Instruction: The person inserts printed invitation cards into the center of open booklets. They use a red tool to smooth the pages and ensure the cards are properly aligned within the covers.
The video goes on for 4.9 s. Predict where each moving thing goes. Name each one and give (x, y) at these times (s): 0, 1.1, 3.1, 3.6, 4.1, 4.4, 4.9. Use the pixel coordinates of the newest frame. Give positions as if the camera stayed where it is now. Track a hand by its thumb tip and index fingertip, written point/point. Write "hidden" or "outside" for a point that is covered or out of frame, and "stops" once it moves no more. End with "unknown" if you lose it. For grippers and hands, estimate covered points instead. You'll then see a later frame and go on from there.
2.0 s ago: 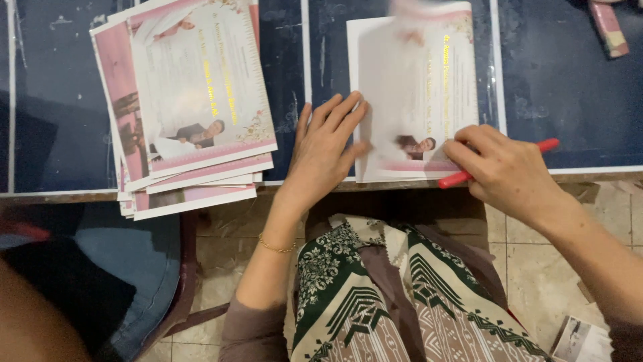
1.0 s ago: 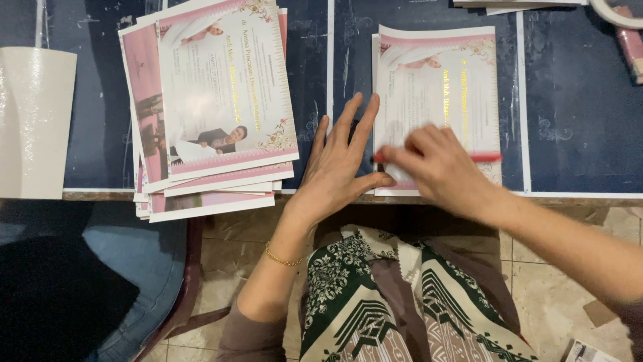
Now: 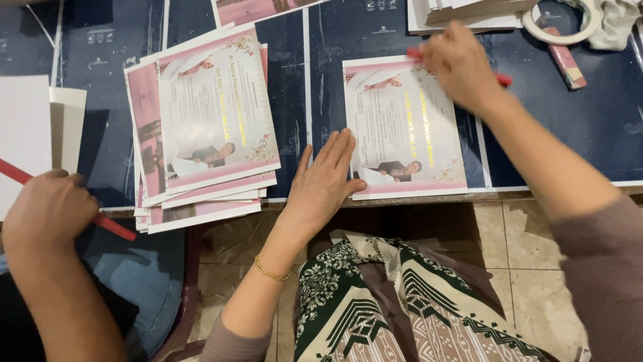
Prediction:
red pen-shaped tool: (459, 66) (553, 142) (611, 89) (574, 95) (530, 102) (501, 108) (471, 147)
pink folded invitation cover: (404, 126) (221, 116) (209, 109) stops
pink folded invitation cover: hidden hidden (456, 126) (441, 125) (431, 127) (462, 115) (442, 117)
white insert card: hidden hidden hidden hidden hidden (383, 84) (366, 112)
left hand: (362, 186)/(352, 140) (158, 62)/(132, 38) (341, 128)/(347, 133) (322, 135)/(318, 106) (308, 147)/(315, 119) (329, 134)/(322, 102) (317, 167)/(314, 138)
right hand: (420, 60)/(417, 63) (524, 116)/(528, 113) (580, 104)/(594, 113) unknown

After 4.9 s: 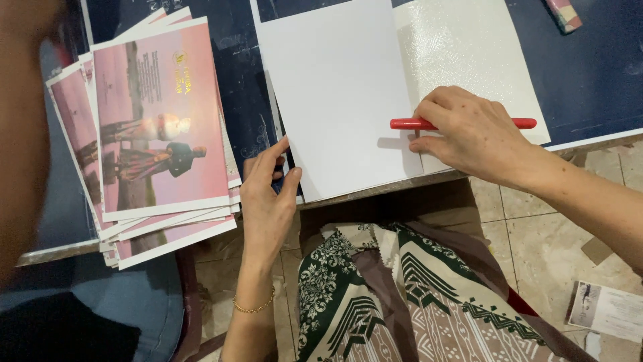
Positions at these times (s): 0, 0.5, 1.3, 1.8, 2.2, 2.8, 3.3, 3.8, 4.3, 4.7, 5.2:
red pen-shaped tool: (462, 124) (460, 124) (525, 210) (459, 138) (458, 137) (384, 55) (448, 5) (456, 167) (525, 70) (519, 69) (522, 63)
pink folded invitation cover: (432, 85) (432, 85) (434, 111) (389, 92) (391, 87) (395, 90) (393, 91) (394, 80) (162, 132) (137, 128) (137, 128)
white insert card: (340, 101) (341, 111) (363, 129) hidden hidden hidden hidden hidden hidden hidden hidden
left hand: (295, 173)/(286, 140) (304, 179)/(294, 139) (333, 201)/(321, 155) (344, 148)/(314, 97) (352, 164)/(321, 100) (351, 164)/(336, 115) (348, 162)/(340, 116) (353, 118)/(333, 84) (91, 138)/(49, 110) outside outside
right hand: (413, 144)/(428, 126) (409, 148)/(409, 116) (484, 205)/(485, 210) (424, 150)/(390, 123) (408, 152)/(393, 123) (346, 60)/(336, 58) (409, 6)/(410, 6) (422, 166)/(414, 162) (486, 60)/(485, 50) (484, 57)/(480, 50) (490, 52)/(481, 43)

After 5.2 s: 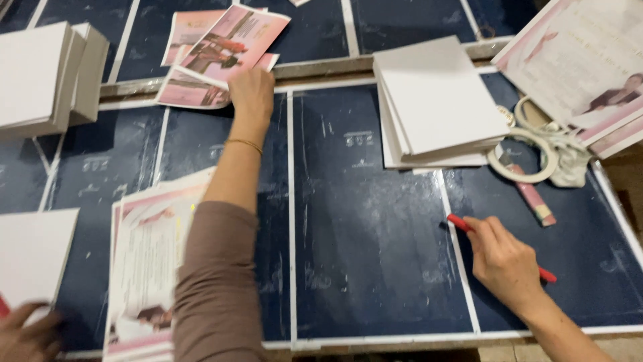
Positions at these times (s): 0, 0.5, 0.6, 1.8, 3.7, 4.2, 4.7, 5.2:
red pen-shaped tool: (501, 248) (509, 245) (510, 306) outside hidden (471, 297) (460, 296) (462, 293)
pink folded invitation cover: (233, 45) (355, 185) (385, 225) (382, 279) (421, 261) stops
left hand: (259, 76)/(265, 84) (293, 131)/(305, 121) (308, 153)/(320, 143) (347, 348)/(342, 304) (303, 322)/(286, 281) (305, 311)/(298, 271) (307, 300)/(301, 268) (325, 320)/(316, 274)
right hand: (474, 231)/(466, 223) (514, 259)/(503, 239) (489, 313)/(490, 290) outside (496, 142)/(513, 161) (424, 297)/(435, 287) (415, 304)/(424, 287) (416, 303)/(413, 271)

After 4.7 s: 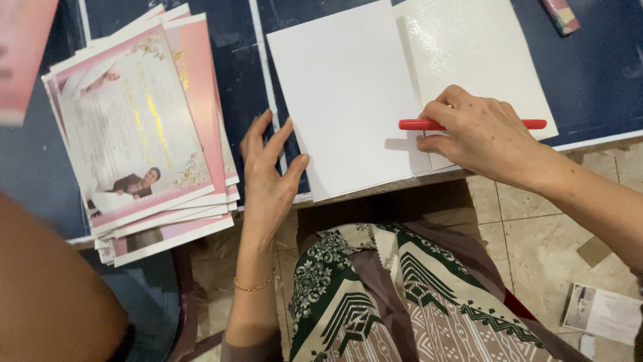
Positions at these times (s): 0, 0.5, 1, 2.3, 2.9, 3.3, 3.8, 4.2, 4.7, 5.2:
red pen-shaped tool: (472, 125) (474, 121) (500, 235) (359, 37) (461, 67) (457, 142) (514, 66) (517, 74) (520, 69) (516, 76)
pink folded invitation cover: (437, 80) (437, 80) (428, 125) (377, 96) (380, 94) (378, 91) (167, 99) (183, 149) (173, 132) (173, 132)
white insert card: (350, 101) (349, 105) (363, 138) hidden hidden hidden hidden hidden hidden hidden
left hand: (304, 153)/(293, 121) (327, 173)/(311, 126) (330, 203)/(319, 153) (340, 169)/(316, 112) (342, 171)/(326, 124) (334, 134)/(307, 94) (85, 100)/(66, 83) (135, 26)/(162, 6) outside outside
right hand: (422, 143)/(430, 126) (423, 142)/(419, 112) (468, 226)/(481, 238) (323, 33)/(329, 43) (411, 64)/(407, 64) (424, 142)/(400, 140) (499, 61)/(496, 53) (481, 64)/(479, 60) (482, 66)/(475, 58) (478, 77)/(471, 67)

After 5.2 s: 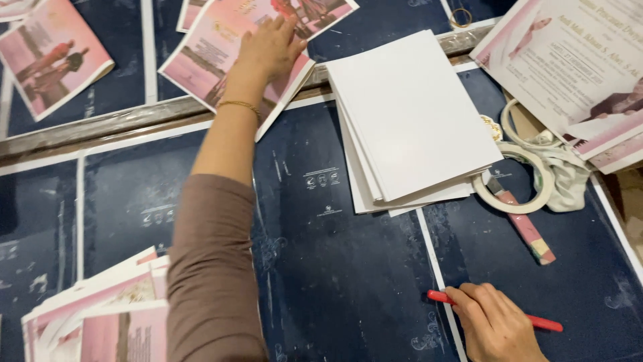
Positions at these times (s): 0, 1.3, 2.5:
red pen-shaped tool: (494, 311) (493, 308) outside
pink folded invitation cover: (233, 62) (153, 215) (153, 215)
pink folded invitation cover: (311, 12) hidden outside
left hand: (305, 40)/(296, 15) (221, 61)/(233, 54) outside
right hand: (457, 299)/(449, 289) (455, 300)/(447, 289) outside

